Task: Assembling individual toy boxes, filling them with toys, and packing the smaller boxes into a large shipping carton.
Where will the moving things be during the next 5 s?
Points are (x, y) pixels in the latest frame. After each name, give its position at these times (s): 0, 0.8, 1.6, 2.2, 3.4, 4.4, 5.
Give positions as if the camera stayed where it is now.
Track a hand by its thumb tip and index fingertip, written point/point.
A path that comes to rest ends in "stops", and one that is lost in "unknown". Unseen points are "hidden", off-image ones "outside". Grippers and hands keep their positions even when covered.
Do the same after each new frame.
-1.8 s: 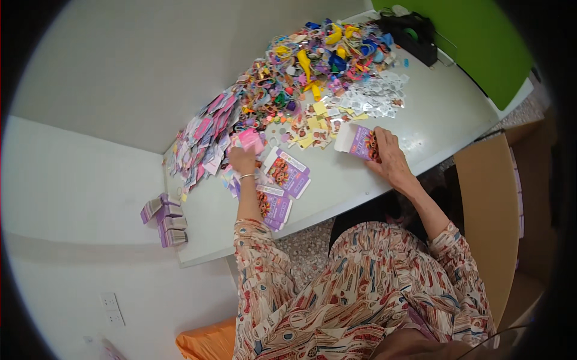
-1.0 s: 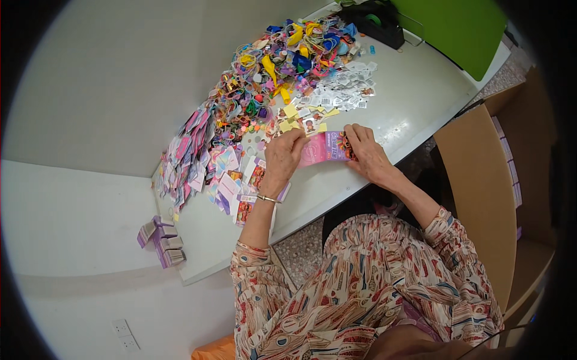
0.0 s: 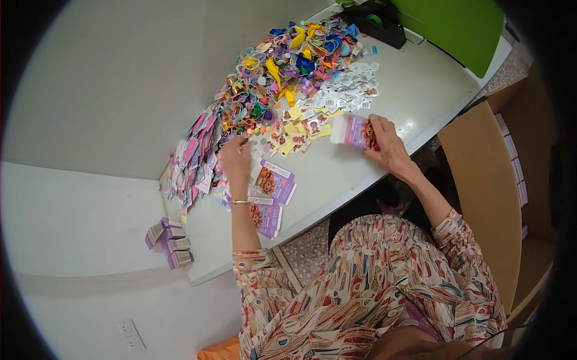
purple toy box: (359, 132) (347, 135) (369, 126) (366, 125) (348, 135) stops
left hand: (251, 143)/(241, 135) (315, 125)/(314, 120) (326, 104)/(320, 100) (311, 101)/(313, 101) (287, 96)/(282, 96) (302, 91)/(297, 88) (295, 97)/(289, 98)
right hand: (369, 152)/(370, 116) (358, 156)/(360, 120) (378, 147)/(384, 114) (376, 148)/(382, 114) (359, 157)/(363, 121) stops

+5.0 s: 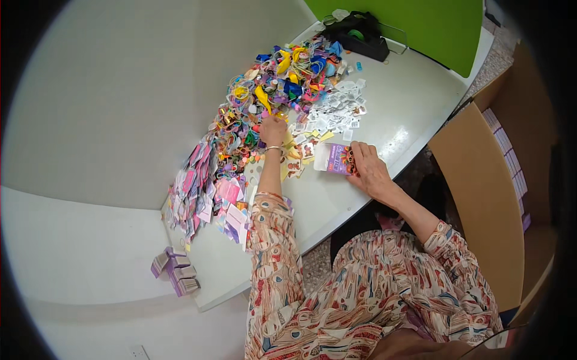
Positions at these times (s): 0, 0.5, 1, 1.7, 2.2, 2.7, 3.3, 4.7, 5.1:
purple toy box: (340, 159) (338, 158) (342, 160) (342, 157) (344, 155) (343, 164) (346, 167) (350, 178) (353, 179)
yellow toy with cord: (279, 116) (273, 144) (320, 157) (323, 150) hidden hidden hidden hidden hidden
left hand: (286, 121)/(280, 123) (263, 137)/(264, 132) (313, 154)/(314, 149) (325, 159)/(321, 151) (329, 161)/(321, 147) (330, 164)/(328, 154) (336, 166)/(328, 149) (335, 175)/(336, 165) (339, 177)/(339, 165)
right hand: (351, 176)/(353, 147) (349, 177)/(350, 143) (350, 180)/(352, 145) (346, 178)/(353, 147) (344, 174)/(354, 138) (342, 187)/(347, 135) (349, 187)/(345, 143) (355, 198)/(347, 153) (353, 194)/(343, 153)

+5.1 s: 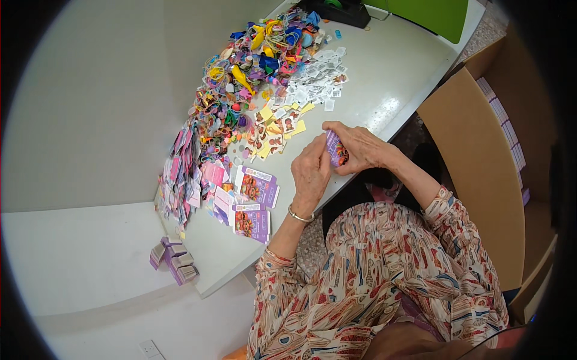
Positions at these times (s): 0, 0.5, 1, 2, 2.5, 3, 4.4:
purple toy box: (336, 149) (336, 144) (342, 138) (391, 85) stops
purple toy box: (258, 187) (258, 187) (258, 187) (296, 159) (314, 171) (323, 179) (329, 178)
left hand: (324, 148)/(323, 136) (322, 150)/(321, 142) (327, 149)/(310, 134) (284, 161)/(279, 153) (293, 175)/(291, 160) (311, 194)/(296, 151) (305, 179)/(305, 166)
right hand: (340, 166)/(326, 123) (340, 166)/(332, 123) (349, 154)/(341, 114) (296, 179)/(302, 144) (309, 190)/(301, 169) (322, 198)/(312, 178) (325, 197)/(316, 177)

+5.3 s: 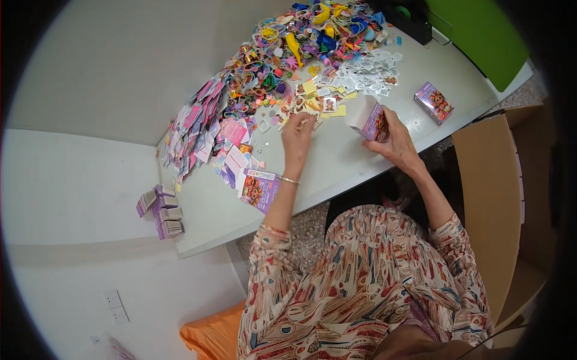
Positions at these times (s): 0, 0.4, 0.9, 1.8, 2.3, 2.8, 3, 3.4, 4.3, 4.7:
purple toy box: (374, 122) (356, 133) (353, 134) (346, 135) (356, 132) (357, 140) (381, 130) (403, 124) (397, 132) (416, 126)
pink card: (233, 131) (233, 131) (236, 131) (319, 125) (331, 126) (347, 134) (368, 120) hidden hidden hidden
left hand: (316, 122)/(311, 118) (251, 127)/(239, 122) (236, 128)/(222, 124) (296, 124)/(295, 127) (303, 128)/(303, 132) (330, 136)/(330, 133) (329, 112)/(328, 108) (338, 112)/(338, 109) (375, 113)/(375, 109) (367, 101)/(362, 100)
right hand: (365, 144)/(376, 106) (364, 156)/(369, 119) (362, 155)/(367, 122) (354, 156)/(360, 123) (364, 151)/(367, 115) (366, 159)/(368, 125) (385, 156)/(392, 123) (407, 147)/(419, 118) (401, 153)/(415, 127) (418, 148)/(435, 123)

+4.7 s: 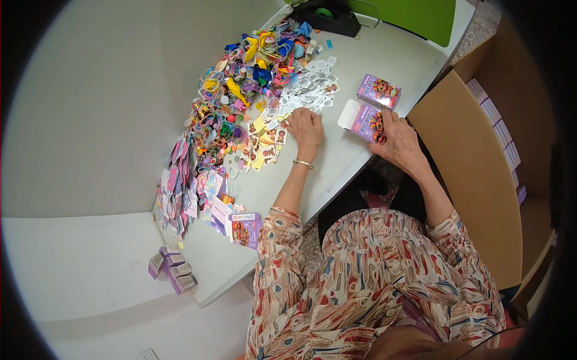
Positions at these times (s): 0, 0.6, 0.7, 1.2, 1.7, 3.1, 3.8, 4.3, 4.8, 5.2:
purple toy box: (368, 123) (349, 129) (351, 129) (343, 132) (333, 130) (319, 146) stops
small white sticker: hidden hidden hidden (278, 115) (290, 128) hidden hidden hidden hidden hidden
left hand: (317, 116)/(313, 117) (284, 111)/(278, 103) (284, 112)/(277, 103) (271, 116)/(269, 115) (280, 121)/(280, 119) (240, 169)/(233, 173) (265, 155)/(261, 153) (235, 144)/(233, 143) (233, 146)/(232, 147) (242, 142)/(237, 142)
right hand: (377, 144)/(386, 112) (361, 149)/(367, 122) (362, 149)/(368, 122) (355, 152)/(360, 126) (337, 153)/(344, 122) (331, 165)/(332, 135) stops

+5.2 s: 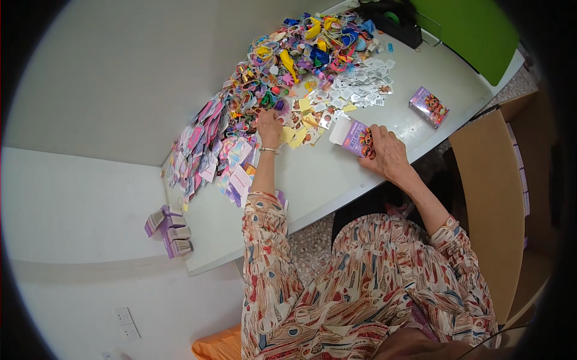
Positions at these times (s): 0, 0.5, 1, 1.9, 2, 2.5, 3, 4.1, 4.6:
purple toy box: (358, 139) (352, 137) (360, 141) (362, 141) (363, 141) (368, 140) (369, 133) (371, 143) (367, 144)
small toy with pale cord: hidden (293, 101) (346, 124) (346, 127) (346, 127) hidden hidden hidden hidden
left hand: (278, 116)/(273, 116) (290, 102)/(291, 97) (343, 124)/(344, 113) (342, 126)/(339, 112) (342, 130)/(339, 116) (345, 125)/(343, 115) (361, 139)/(353, 123) (360, 146)/(357, 133) (359, 133)/(360, 128)
right hand: (366, 159)/(374, 134) (360, 158)/(369, 132) (364, 162)/(376, 137) (371, 162)/(380, 137) (373, 160)/(379, 137) (371, 160)/(384, 138) (367, 153)/(384, 117) (371, 160)/(371, 117) (370, 163)/(372, 121)

